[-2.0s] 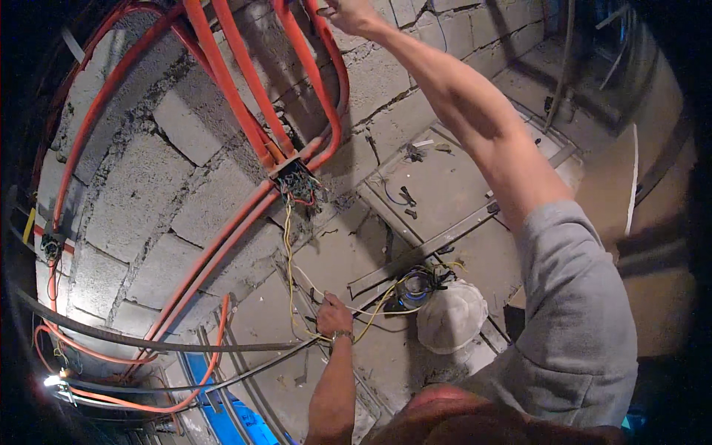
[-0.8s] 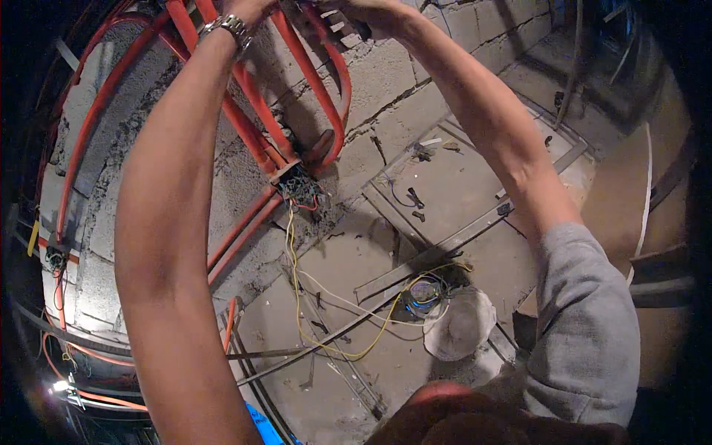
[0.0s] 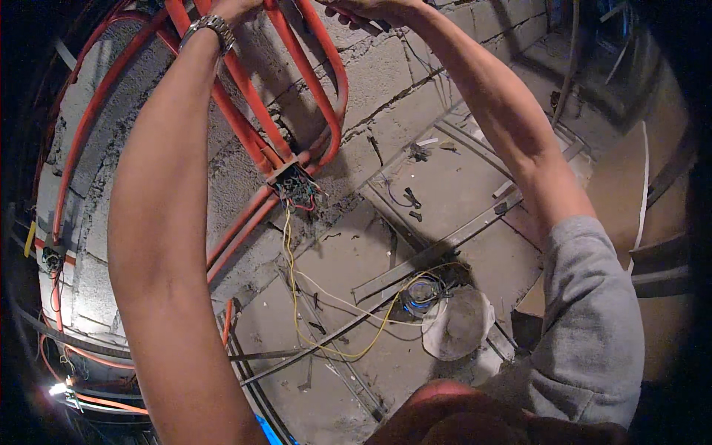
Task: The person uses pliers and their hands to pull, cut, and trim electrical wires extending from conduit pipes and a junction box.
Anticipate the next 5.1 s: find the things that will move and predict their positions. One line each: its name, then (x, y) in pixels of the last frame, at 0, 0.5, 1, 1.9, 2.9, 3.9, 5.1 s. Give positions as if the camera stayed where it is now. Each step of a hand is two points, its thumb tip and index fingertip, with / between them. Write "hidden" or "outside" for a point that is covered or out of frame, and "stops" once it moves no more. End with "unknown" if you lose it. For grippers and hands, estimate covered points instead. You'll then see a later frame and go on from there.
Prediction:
red-handled pliers: (362, 17) (337, 24) (333, 24) (327, 23) (331, 19) (313, 3) (336, 17)
right hand: outside outside/(303, 16) (321, 6)/outside outside/(279, 9) outside (322, 23)/(322, 6) outside

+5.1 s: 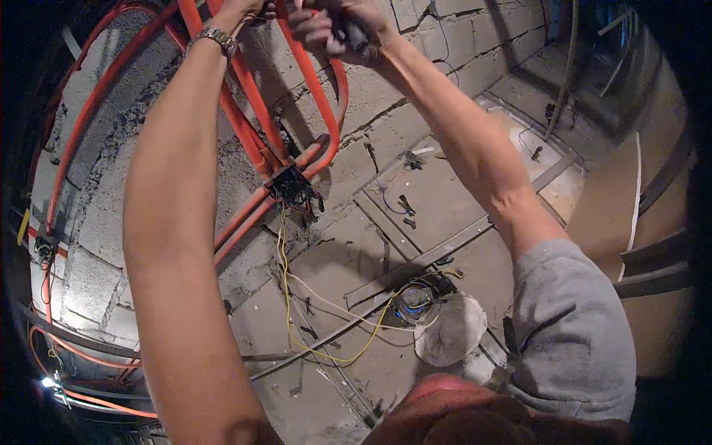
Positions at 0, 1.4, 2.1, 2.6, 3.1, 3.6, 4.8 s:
red-handled pliers: (334, 24) (341, 35) (330, 30) (329, 25) (317, 36) (334, 41) (348, 34)
right hand: outside/(288, 3) (320, 19)/(318, 33) (303, 18)/(299, 32) (304, 2)/(299, 19) (286, 18)/(286, 36) (300, 30)/(316, 44) (322, 14)/(321, 18)

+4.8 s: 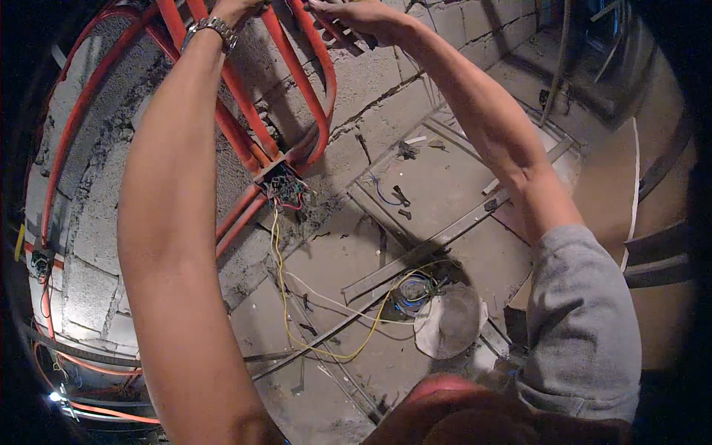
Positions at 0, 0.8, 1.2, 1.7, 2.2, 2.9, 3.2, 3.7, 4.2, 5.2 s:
red-handled pliers: (336, 24) (333, 17) (345, 15) (359, 12) (373, 1) (342, 12) (339, 16) (338, 12) (392, 19) (387, 141)
right hand: (309, 6)/(308, 10) outside outside outside outside outside outside outside/(319, 6) (397, 33)/(409, 27) (377, 156)/(378, 155)

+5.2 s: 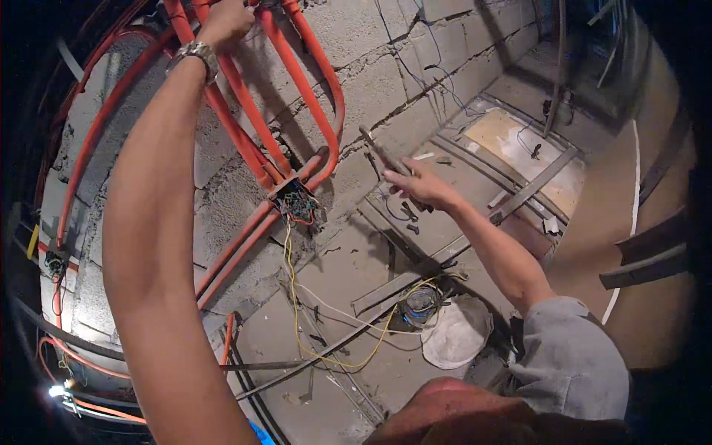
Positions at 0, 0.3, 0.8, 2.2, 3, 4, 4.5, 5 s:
red-handled pliers: (387, 159) (395, 155) (332, 11) (329, 5) (340, 10) (308, 16) hidden hidden
left hand: (231, 8)/(228, 6) (258, 10)/(251, 11) (253, 14)/(247, 14) (248, 18)/(242, 19) (250, 17)/(246, 16) (233, 28)/(230, 29) (246, 18)/(239, 21) (255, 15)/(250, 14)
right hand: (378, 174)/(379, 173) (393, 174)/(395, 171) (362, 34)/(358, 13) (333, 11)/outside (333, 11)/outside outside outside outside

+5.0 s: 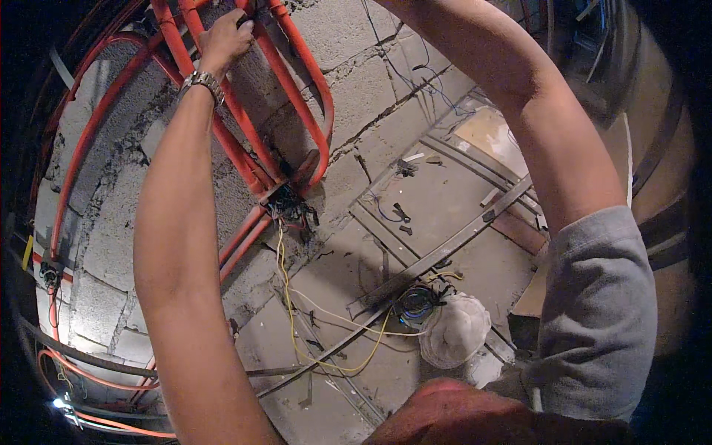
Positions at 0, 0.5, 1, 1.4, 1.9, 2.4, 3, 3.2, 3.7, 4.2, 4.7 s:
red-handled pliers: hidden hidden hidden (357, 10) (382, 135) (397, 187) (358, 146) (294, 37) (281, 21) (308, 10) (302, 20)
left hand: (249, 22)/(244, 21) (235, 28)/(236, 18) (245, 23)/(238, 22) (257, 18)/(250, 18) (239, 27)/(234, 24) (352, 270)/(346, 265) (376, 309)/(369, 301) (369, 304)/(364, 297) stops
right hand: outside outside outside outside (372, 157)/(372, 146) (385, 201)/(390, 200) (358, 157)/(350, 159) (306, 28)/(278, 46) outside/(263, 3) outside outside

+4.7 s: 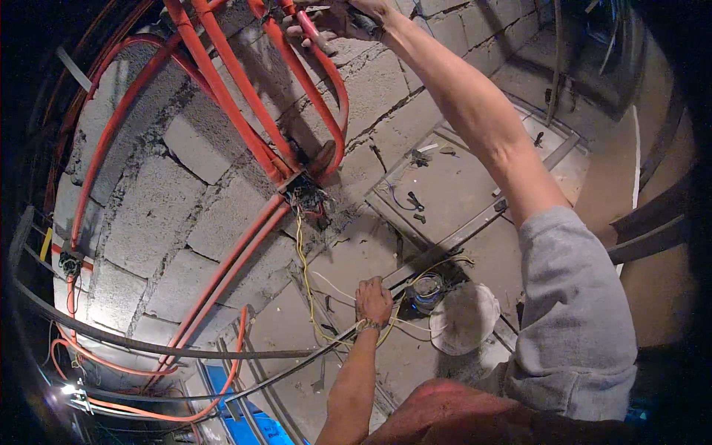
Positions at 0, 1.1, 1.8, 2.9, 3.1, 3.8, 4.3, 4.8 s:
red-handled pliers: (317, 19) (304, 24) (325, 7) (334, 6) hidden hidden hidden (346, 8)
right hand: outside (287, 27)/(296, 27) (338, 6)/outside (341, 1)/outside outside outside outside outside/(318, 5)

